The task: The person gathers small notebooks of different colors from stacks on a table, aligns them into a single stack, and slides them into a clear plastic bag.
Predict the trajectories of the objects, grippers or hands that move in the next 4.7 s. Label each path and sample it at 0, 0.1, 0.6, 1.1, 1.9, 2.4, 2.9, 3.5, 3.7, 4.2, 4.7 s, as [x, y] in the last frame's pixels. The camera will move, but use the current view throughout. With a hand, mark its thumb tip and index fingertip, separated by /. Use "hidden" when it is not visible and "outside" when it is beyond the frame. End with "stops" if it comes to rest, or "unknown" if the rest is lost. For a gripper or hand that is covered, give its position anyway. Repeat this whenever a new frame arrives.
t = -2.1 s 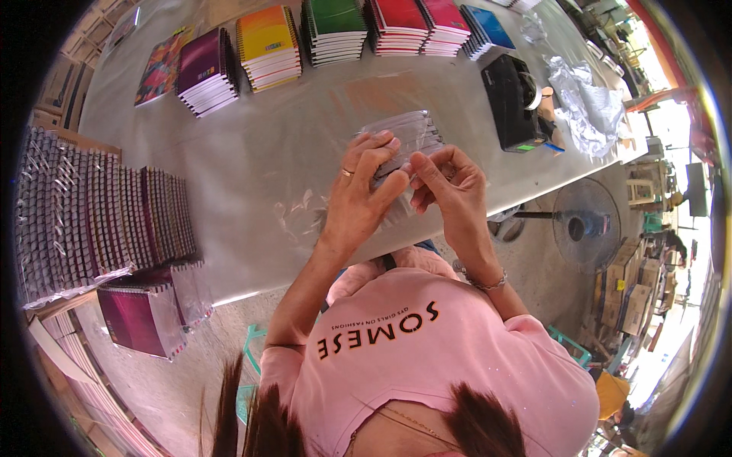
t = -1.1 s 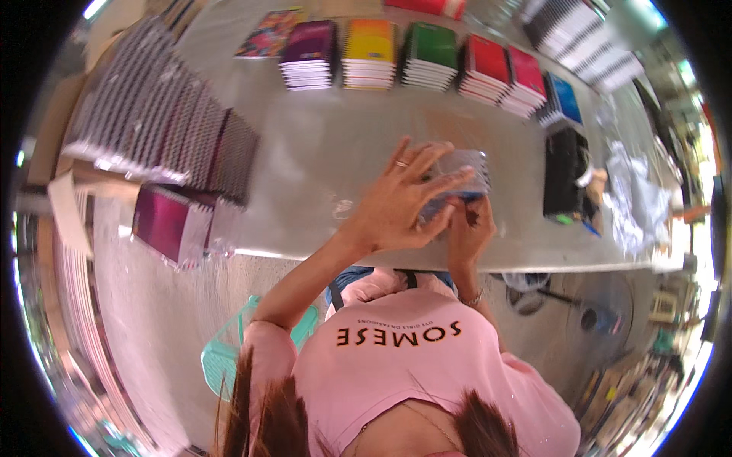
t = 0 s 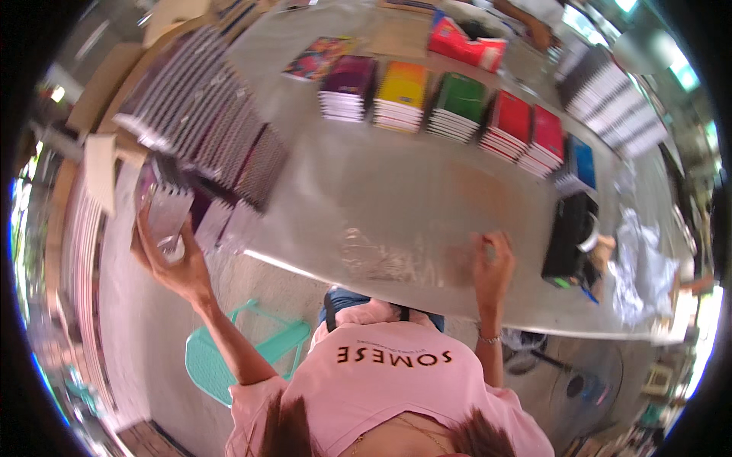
plastic-wrapped pack of notebooks: [167, 208] [168, 203] [172, 191] [172, 191] [167, 195] stops
purple spiral notebook: [349, 74] [349, 74] [349, 74] [349, 74] [349, 74] [349, 74] [349, 74] [352, 75] [347, 73] [308, 105] [333, 135]
left hand: [181, 222]/[147, 203] [187, 225]/[159, 206] [195, 211]/[191, 196] [197, 212]/[201, 198] [178, 380]/[138, 315] unknown
right hand: [479, 236]/[485, 241] [469, 238]/[474, 241] [443, 234]/[450, 235] [434, 238]/[441, 237] outside/[413, 455] [534, 155]/[501, 96] [375, 66]/[380, 60] [370, 77]/[381, 48] [355, 77]/[381, 43] [327, 92]/[339, 58] [403, 85]/[425, 51]

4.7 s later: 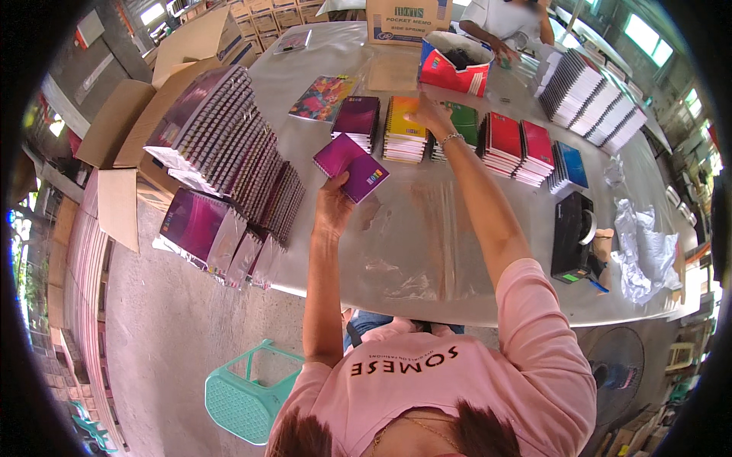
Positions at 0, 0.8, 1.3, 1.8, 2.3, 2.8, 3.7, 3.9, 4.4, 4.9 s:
purple spiral notebook: [351, 168] [371, 204] [404, 213] [406, 213] hidden hidden hidden hidden hidden hidden
yellow spiral notebook: [406, 117] [378, 159] [394, 197] [399, 195] hidden hidden hidden hidden hidden hidden
green spiral notebook: [462, 122] [462, 122] [462, 122] [460, 118] [445, 214] [449, 220] [449, 217] [451, 216] [457, 214] [448, 227]
red spiral notebook: [504, 134] [504, 134] [504, 134] [504, 134] [504, 134] [504, 134] [504, 134] [504, 134] [508, 137] [465, 207]
left hand: [345, 171]/[348, 160] [334, 183]/[343, 162] [394, 201]/[393, 185] [393, 196]/[395, 186] [410, 194]/[429, 197] [439, 212]/[444, 209] [437, 205]/[446, 203] [439, 203]/[448, 201] [435, 188]/[450, 188] [460, 202]/[458, 198]
right hand: [403, 118]/[420, 84] [384, 154]/[393, 116] [431, 134]/[443, 114] [450, 122]/[448, 114] [469, 189]/[456, 176] [484, 154]/[479, 136] [497, 144]/[492, 129] [497, 147]/[497, 133] [525, 142]/[522, 129] [534, 145]/[538, 133]

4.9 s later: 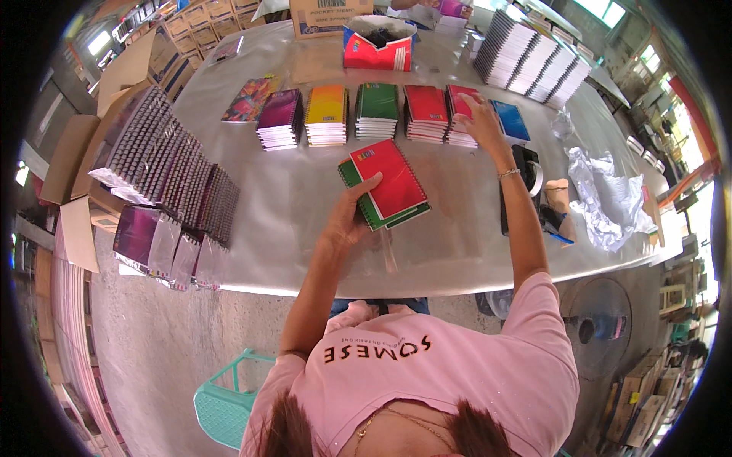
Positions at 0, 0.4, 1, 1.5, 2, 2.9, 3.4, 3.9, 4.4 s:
green spiral notebook: [368, 200] [362, 201] [379, 206] [438, 260] [430, 243] hidden hidden hidden hidden
red spiral notebook: [389, 178] [381, 179] [396, 179] [431, 216] [415, 202] hidden hidden hidden hidden
pink spiral notebook: [464, 104] [468, 105] [429, 181] [400, 224] [387, 213] [381, 187] [376, 165] [386, 178] [387, 175]
red spiral notebook: [426, 104] [426, 104] [426, 104] [426, 104] [426, 104] [398, 128] [356, 186] [358, 191] [369, 200]
blue spiral notebook: [510, 120] [510, 120] [510, 120] [510, 120] [510, 120] [510, 120] [510, 120] [506, 120] [426, 164]
left hand: [379, 174]/[382, 171] [369, 176]/[374, 170] [355, 165]/[402, 174] [396, 211]/[407, 210] [385, 202]/[396, 199] [343, 172]/[375, 169] [332, 172]/[363, 167] [351, 180]/[363, 176] [346, 181]/[375, 183]
right hand: [461, 107]/[464, 94] [471, 109]/[478, 97] [423, 155]/[392, 112] [482, 107]/[492, 100] [494, 110]/[506, 104] [436, 151]/[422, 130] [411, 191]/[395, 178] [510, 137]/[510, 126] [443, 120]/[428, 102]

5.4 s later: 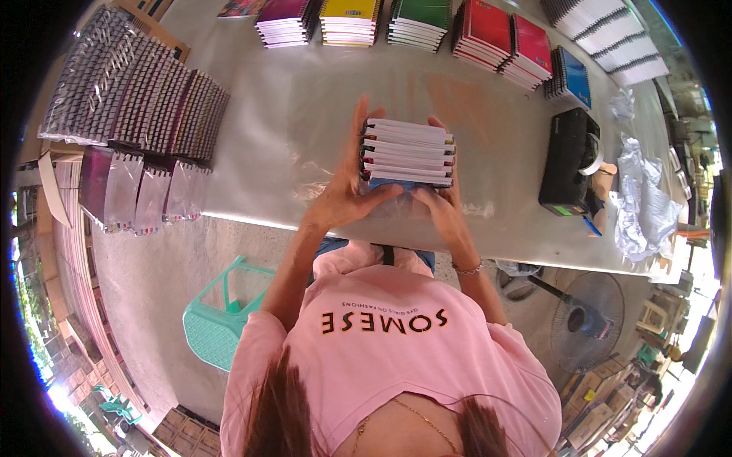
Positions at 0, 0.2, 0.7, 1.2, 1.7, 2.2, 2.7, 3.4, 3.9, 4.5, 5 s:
purple spiral notebook: [409, 125] [408, 117] [409, 121] [411, 231] [411, 157] hidden hidden hidden hidden hidden hidden
blue spiral notebook: [407, 184] [407, 178] [409, 180] [412, 195] [415, 209] [417, 128] [410, 129] stops
left hand: [406, 190]/[363, 100] [394, 185]/[353, 105] [384, 191]/[360, 123] [380, 272]/[379, 252] [381, 219]/[357, 151] [401, 121]/[383, 112] [396, 127]/[378, 117] [340, 145]/[315, 119] [322, 146]/[300, 126] [301, 137]/[304, 134] [311, 141]/[306, 134]
right hand: [414, 190]/[435, 122] [417, 194]/[433, 128] [416, 195]/[438, 143] [428, 252]/[439, 235] [422, 219]/[435, 166] [439, 134]/[426, 128] [428, 135]/[423, 135] [474, 153]/[494, 143] [483, 149]/[488, 149] [489, 145]/[491, 143] [485, 142]/[488, 141]

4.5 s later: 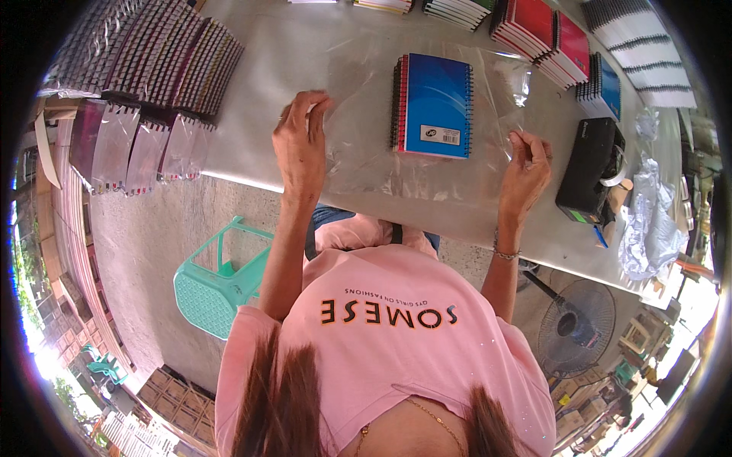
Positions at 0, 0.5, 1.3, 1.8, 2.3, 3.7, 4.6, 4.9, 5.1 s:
left hand: [319, 98]/[322, 95] [329, 104]/[324, 95] [336, 99]/[332, 82] [343, 89]/[358, 70] [359, 85]/[373, 74] [439, 90]/[426, 98] [420, 136]/[439, 77] [437, 142]/[450, 73] [443, 147]/[453, 76]
right hand: [516, 136]/[518, 134] [513, 132]/[516, 132] [504, 126]/[502, 127] [502, 120]/[498, 109] [494, 113]/[492, 89] [458, 93]/[463, 94] [459, 90]/[465, 92] [460, 93]/[463, 97] [460, 91]/[462, 99]

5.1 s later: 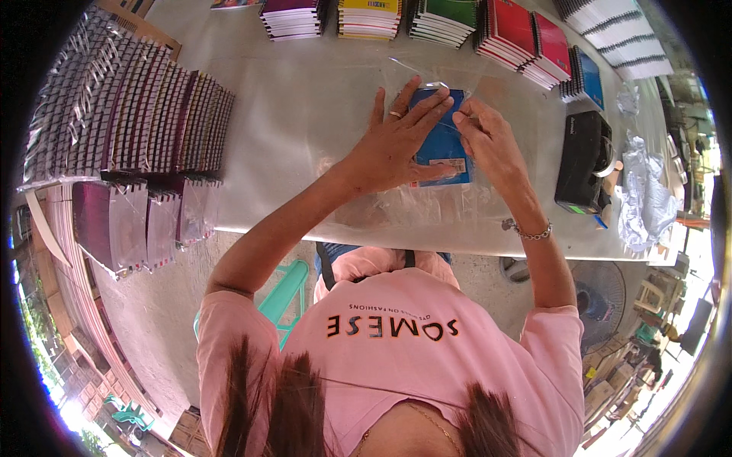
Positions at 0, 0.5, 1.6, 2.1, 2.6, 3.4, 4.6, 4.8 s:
blue spiral notebook: [439, 137] [443, 137] hidden [436, 134] [438, 135] [447, 145] [447, 186] [445, 185]
clear plastic wrapping sheet: [432, 146] [435, 151] hidden [427, 149] [433, 150] [440, 150] [450, 161] [450, 149]
right hand: [457, 116]/[459, 123] [472, 138]/[459, 119] [600, 196]/[592, 198] [583, 222]/[579, 222] [442, 130]/[453, 129] [464, 128]/[469, 107] [463, 201]/[503, 151] [450, 191]/[471, 149]

